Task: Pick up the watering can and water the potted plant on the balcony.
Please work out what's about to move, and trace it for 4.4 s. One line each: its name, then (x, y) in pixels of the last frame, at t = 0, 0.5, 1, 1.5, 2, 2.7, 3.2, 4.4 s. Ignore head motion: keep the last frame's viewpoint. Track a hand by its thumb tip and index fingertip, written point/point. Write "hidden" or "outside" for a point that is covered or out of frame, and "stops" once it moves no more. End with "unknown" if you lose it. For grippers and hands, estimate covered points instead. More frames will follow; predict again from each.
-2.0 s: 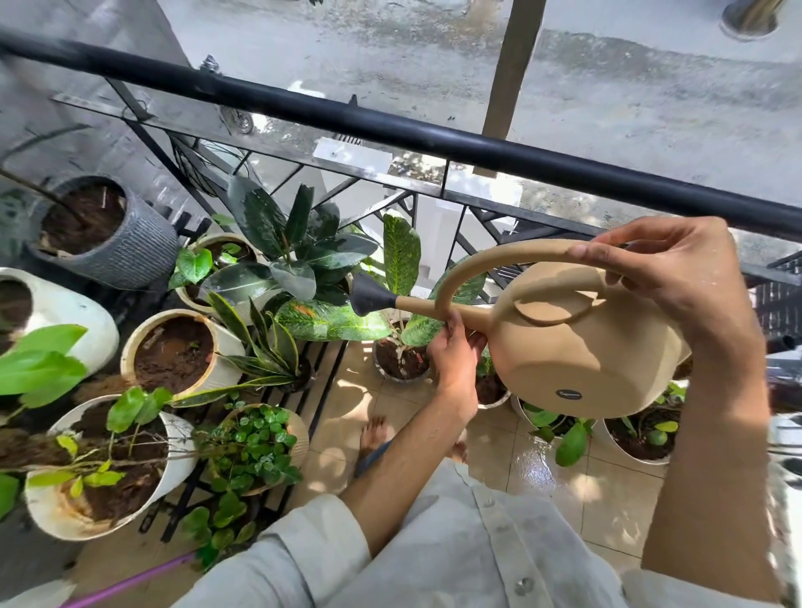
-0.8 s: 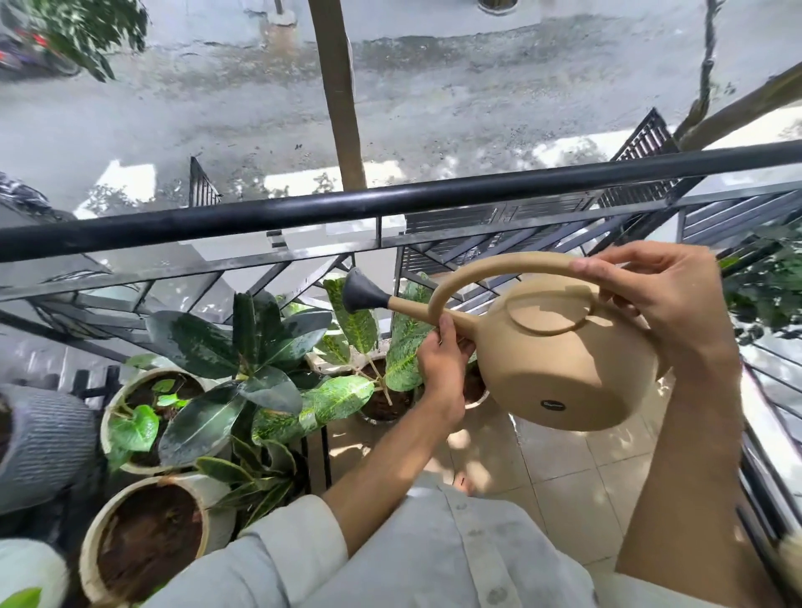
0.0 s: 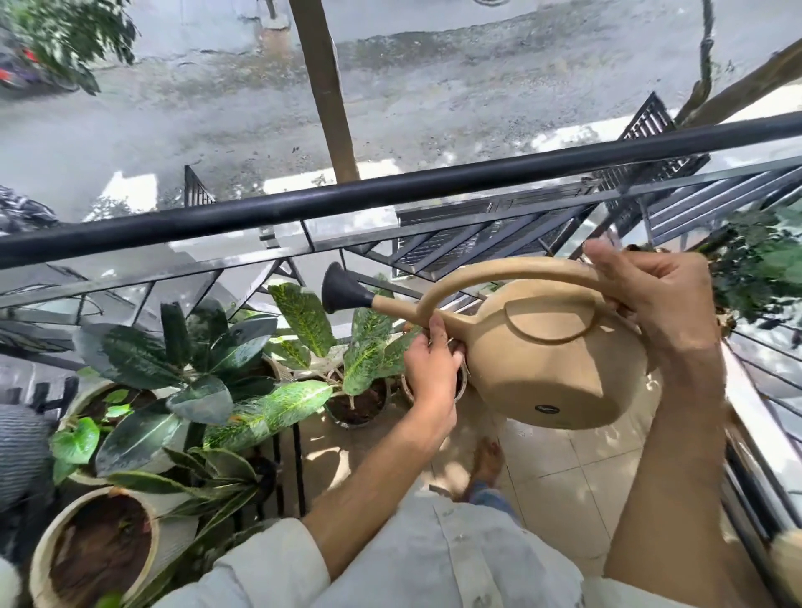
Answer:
beige watering can with black nozzle: (551, 350) (682, 311) (704, 296) (697, 302) (677, 300) (713, 300) (798, 327) outside
left hand: (438, 321)/(453, 327) (544, 308)/(559, 318) (591, 290)/(594, 306) (581, 304)/(591, 319) (564, 310)/(572, 320) (595, 302)/(602, 315) (669, 295)/(664, 304) (683, 302)/(679, 313)
right hand: (592, 242)/(589, 273) (713, 209)/(730, 252) (725, 201)/(739, 237) (713, 212)/(731, 245) (688, 211)/(709, 243) (743, 216)/(764, 247) outside outside

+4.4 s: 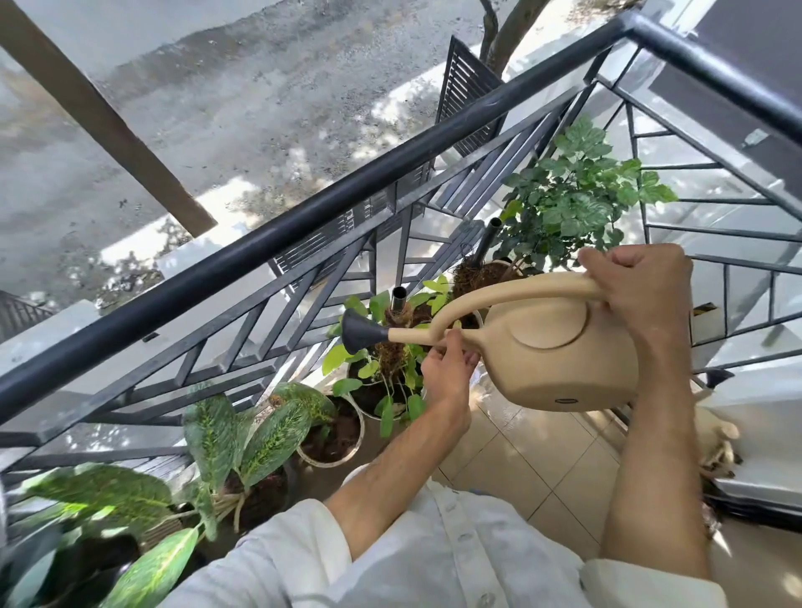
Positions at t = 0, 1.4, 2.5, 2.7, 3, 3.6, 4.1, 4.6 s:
beige watering can with black nozzle: (555, 345) (617, 229) (677, 216) (702, 227) (715, 237) (691, 224) (687, 247) (670, 260)
left hand: (460, 332)/(465, 340) (524, 267)/(531, 276) (579, 230)/(574, 235) (603, 229)/(598, 236) (619, 232)/(619, 243) (599, 207)/(600, 218) (597, 225)/(595, 235) (594, 235)/(589, 243)
right hand: (586, 249)/(588, 280) (621, 140)/(629, 165) (717, 122)/(726, 148) (757, 129)/(763, 155) (785, 140)/(774, 165) (762, 137)/(767, 157) (765, 158)/(755, 185) (742, 186)/(734, 203)

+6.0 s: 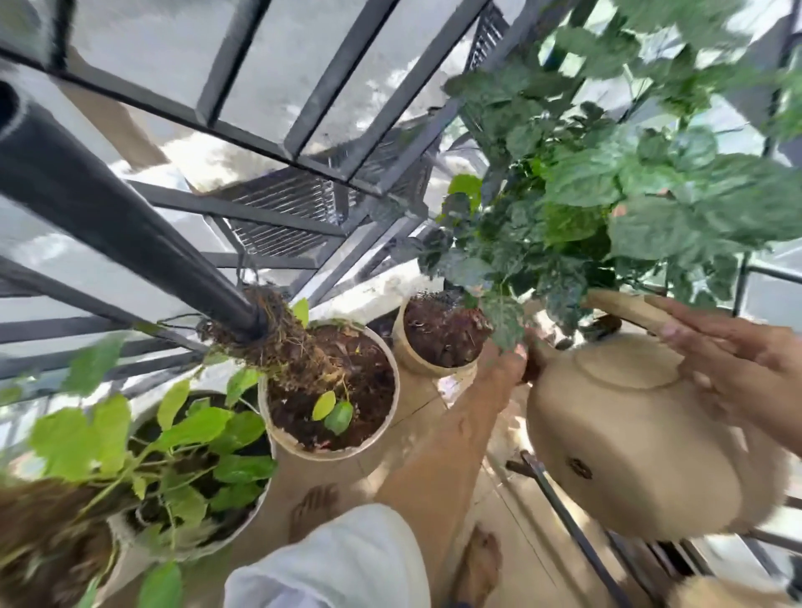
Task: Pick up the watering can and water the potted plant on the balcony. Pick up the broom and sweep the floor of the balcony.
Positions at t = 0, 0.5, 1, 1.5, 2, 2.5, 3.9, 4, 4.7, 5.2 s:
beige watering can with black nozzle: (633, 426) (610, 452) (629, 500) (653, 474) (679, 490) hidden hidden hidden hidden hidden
right hand: (675, 326)/(659, 296) (672, 432)/(675, 444) (717, 553)/(717, 559) (704, 526)/(690, 508) (737, 546)/(734, 525) outside unknown

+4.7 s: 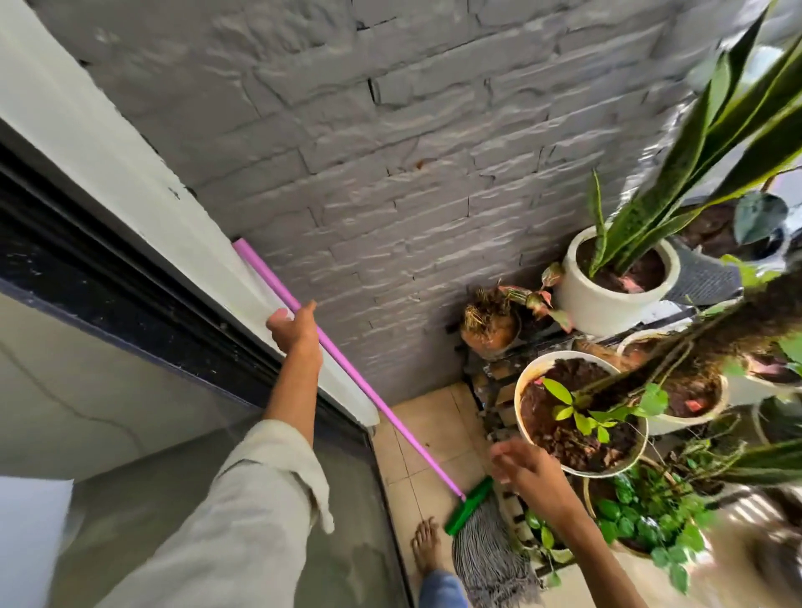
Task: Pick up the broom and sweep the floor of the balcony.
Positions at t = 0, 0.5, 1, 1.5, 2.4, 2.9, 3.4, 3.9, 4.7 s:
pink-handled mop (broom) with green head: (382, 407) (386, 405) (421, 511) outside outside outside outside outside outside
left hand: (320, 304)/(298, 312) (325, 292)/(323, 307) (420, 473)/(403, 510) outside unknown
right hand: (502, 465)/(496, 464) (497, 467)/(492, 467) outside outside outside outside outside outside outside

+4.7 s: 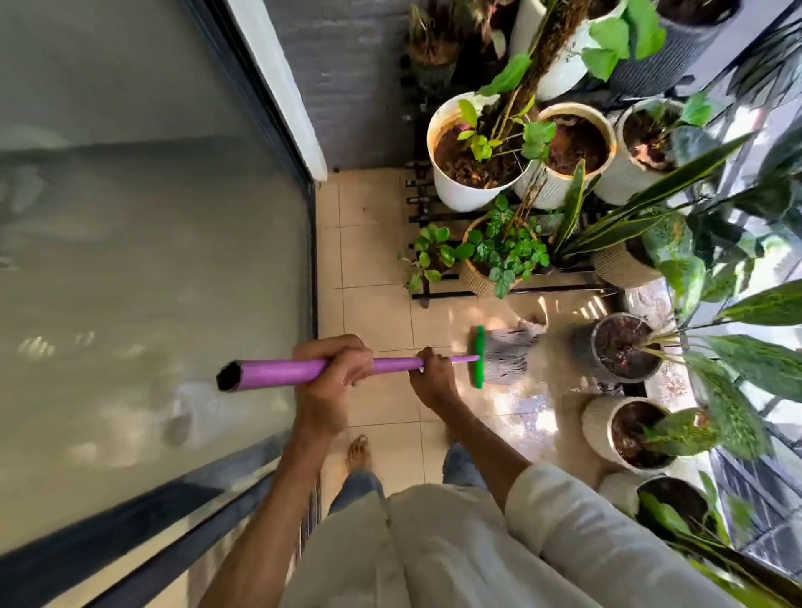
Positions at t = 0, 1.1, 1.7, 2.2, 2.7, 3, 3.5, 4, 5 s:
pink-handled mop (broom) with green head: (393, 365) (492, 455) (309, 543) (219, 588) (534, 587) outside (548, 527) (454, 327) outside
left hand: (364, 349)/(362, 380) (490, 487)/(487, 519) outside outside outside outside (579, 454)/(555, 484) (448, 322)/(411, 331) outside
right hand: (418, 370)/(421, 366) (512, 444)/(520, 445) (339, 492)/(342, 492) (280, 522)/(290, 519) (538, 580)/(546, 581) outside (536, 531)/(533, 536) (464, 338)/(467, 341) outside

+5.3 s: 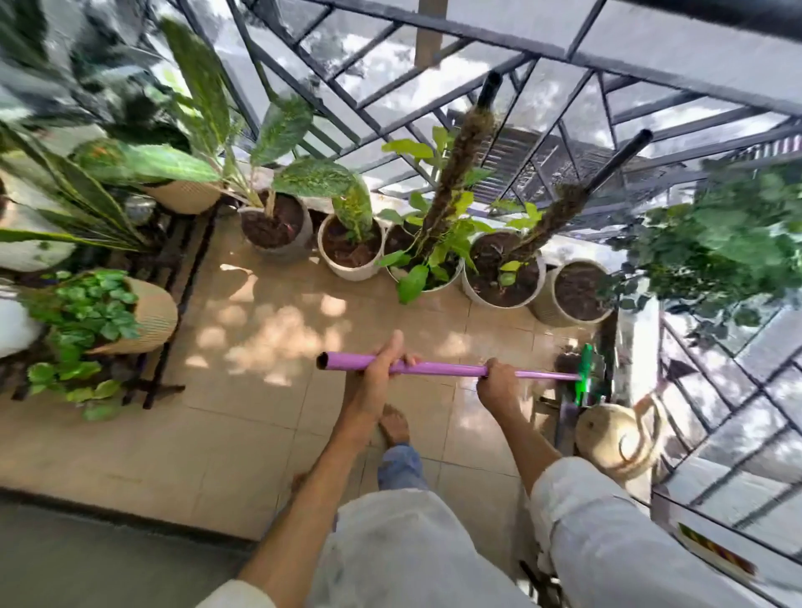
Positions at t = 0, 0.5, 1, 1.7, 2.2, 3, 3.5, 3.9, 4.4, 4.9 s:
pink-handled mop (broom) with green head: (451, 370) (171, 381) outside (346, 387) (380, 386) outside outside (256, 288) (524, 318) (473, 312)
left hand: (390, 331)/(402, 363) outside outside (272, 351)/(249, 377) (306, 339)/(286, 364) outside outside (141, 228)/(118, 253) (497, 284)/(504, 306) (436, 275)/(441, 303)
right hand: (484, 385)/(484, 381) (254, 374)/(258, 369) (27, 380)/(44, 374) (390, 400)/(391, 395) (411, 398)/(411, 394) outside/(15, 308) (48, 299)/(64, 290) (308, 307)/(316, 302) (539, 335)/(543, 338) (491, 333)/(498, 332)

